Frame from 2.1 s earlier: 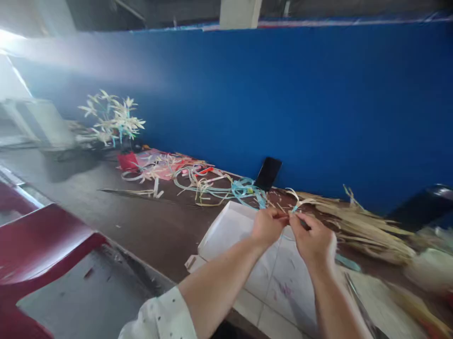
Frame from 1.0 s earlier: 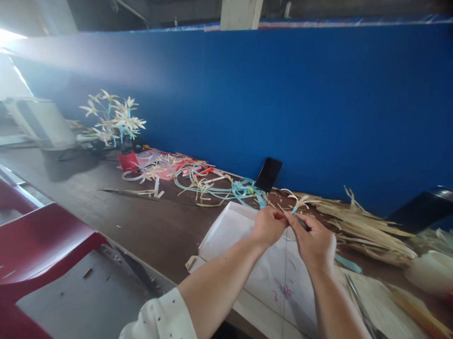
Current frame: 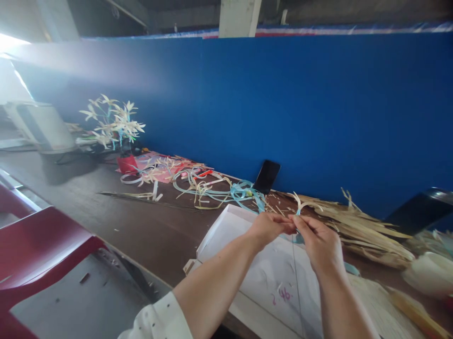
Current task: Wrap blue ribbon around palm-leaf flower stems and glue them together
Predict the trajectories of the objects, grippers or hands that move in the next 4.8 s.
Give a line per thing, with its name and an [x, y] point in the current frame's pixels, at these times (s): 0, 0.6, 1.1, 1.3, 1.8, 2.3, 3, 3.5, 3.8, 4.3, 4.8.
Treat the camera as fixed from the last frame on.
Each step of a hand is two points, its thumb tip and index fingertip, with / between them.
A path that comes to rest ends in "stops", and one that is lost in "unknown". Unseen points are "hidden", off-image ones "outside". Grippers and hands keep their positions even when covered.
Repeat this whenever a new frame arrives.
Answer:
left hand: [299, 227]/[296, 226] [297, 225]/[291, 225] [300, 227]/[293, 226] [301, 224]/[295, 226] [295, 222]/[289, 223] [293, 221]/[287, 223] [291, 221]/[286, 221] [293, 220]/[286, 222] [291, 218]/[285, 218] stops

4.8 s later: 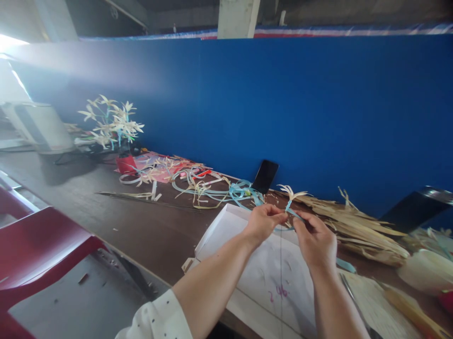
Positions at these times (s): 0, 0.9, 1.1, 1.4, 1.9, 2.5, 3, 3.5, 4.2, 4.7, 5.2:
palm-leaf flower on thin stem: [290, 201] [289, 199] [289, 199] [289, 198] [290, 199] [291, 201] [292, 201] [293, 202] [296, 205] [300, 208] [299, 207]
light blue ribbon strip: [294, 215] [295, 213] [294, 214] [295, 214] [296, 216] [297, 216] [295, 219] [289, 218] [290, 223] [295, 217] [295, 220]
left hand: [288, 215]/[283, 216] [288, 214]/[282, 216] [288, 214]/[283, 215] [287, 214]/[283, 216] [289, 214]/[283, 217] [289, 215]/[284, 217] [289, 217]/[284, 218] [289, 217]/[285, 218] [291, 221]/[286, 221] [296, 224]/[289, 224] [295, 223]/[290, 223]
right hand: [295, 217]/[295, 212] [299, 217]/[300, 213] [298, 218]/[303, 217] [300, 218]/[305, 218] [300, 221]/[304, 220] [301, 220]/[307, 221] [305, 215]/[298, 215] [291, 216]/[290, 211] [293, 216]/[291, 210] [296, 218]/[291, 213] [296, 216]/[294, 213]

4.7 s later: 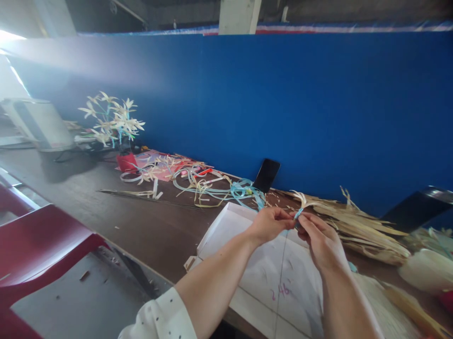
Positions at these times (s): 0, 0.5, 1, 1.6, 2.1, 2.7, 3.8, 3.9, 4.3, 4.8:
palm-leaf flower on thin stem: [302, 207] [302, 206] [301, 206] [295, 204] [293, 202] [295, 203] [297, 206] [298, 206] [298, 206] [303, 208]
left hand: [298, 223]/[291, 223] [298, 222]/[292, 223] [299, 221]/[294, 221] [293, 216]/[290, 218] [289, 214]/[288, 215] [292, 213]/[290, 217] [295, 216]/[290, 219] [296, 217]/[290, 219] [295, 216]/[291, 218] [298, 220]/[294, 221]
right hand: [299, 217]/[293, 212] [298, 216]/[296, 212] [299, 215]/[296, 211] [303, 212]/[297, 209] [295, 219]/[292, 215] [298, 216]/[309, 218] [308, 214]/[301, 212] [301, 215]/[302, 212] [295, 217]/[293, 211] [300, 217]/[300, 216]

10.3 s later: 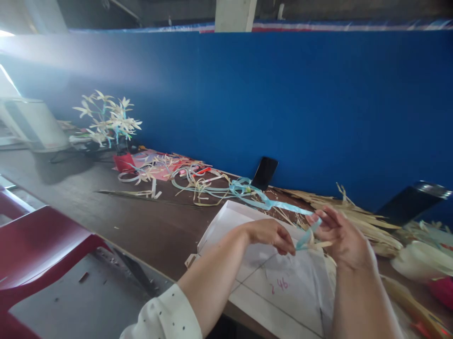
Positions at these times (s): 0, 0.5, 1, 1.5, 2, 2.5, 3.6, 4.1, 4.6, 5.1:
palm-leaf flower on thin stem: [311, 246] [294, 235] [286, 227] [288, 197] [291, 199] [292, 201] [294, 202] [299, 207] stops
light blue ribbon strip: [310, 231] [311, 225] [329, 227] [302, 217] [300, 224] [289, 210] [293, 218] stops
left hand: [295, 253]/[295, 254] [283, 236]/[285, 236] [287, 227]/[286, 227] [286, 208]/[284, 212] [287, 211]/[284, 214] [286, 211]/[285, 213] [289, 210]/[287, 213] [293, 218]/[290, 220] stops
right hand: [337, 211]/[326, 208] [354, 216]/[345, 213] [368, 223]/[368, 219] [314, 215]/[315, 212] [311, 211]/[310, 203] [289, 214]/[288, 209] [302, 211]/[298, 201] [296, 218]/[293, 213] [297, 220]/[300, 213] [292, 222]/[295, 219]

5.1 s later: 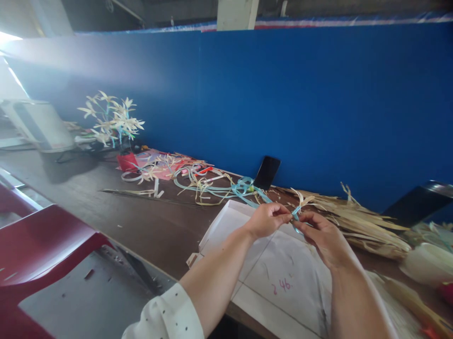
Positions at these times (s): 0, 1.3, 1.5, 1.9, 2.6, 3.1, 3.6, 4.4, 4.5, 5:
palm-leaf flower on thin stem: [300, 206] [296, 201] [290, 198] [280, 193] [278, 190] [275, 188] [293, 201] [298, 209] stops
light blue ribbon strip: [297, 219] [301, 219] [298, 219] [292, 217] [290, 216] [284, 210] [297, 220] stops
left hand: [294, 217]/[291, 218] [295, 212]/[290, 215] [289, 208]/[285, 211] [281, 202]/[280, 206] [281, 199]/[278, 203] [279, 197]/[275, 202] [295, 210]/[287, 214] [292, 218]/[290, 221] stops
right hand: [295, 223]/[298, 219] [296, 216]/[300, 213] [292, 216]/[295, 213] [290, 217]/[288, 210] [288, 218]/[285, 209] [283, 224]/[276, 222] [303, 210]/[297, 208] [296, 217]/[292, 216] [297, 217]/[292, 218] [297, 219]/[297, 219]

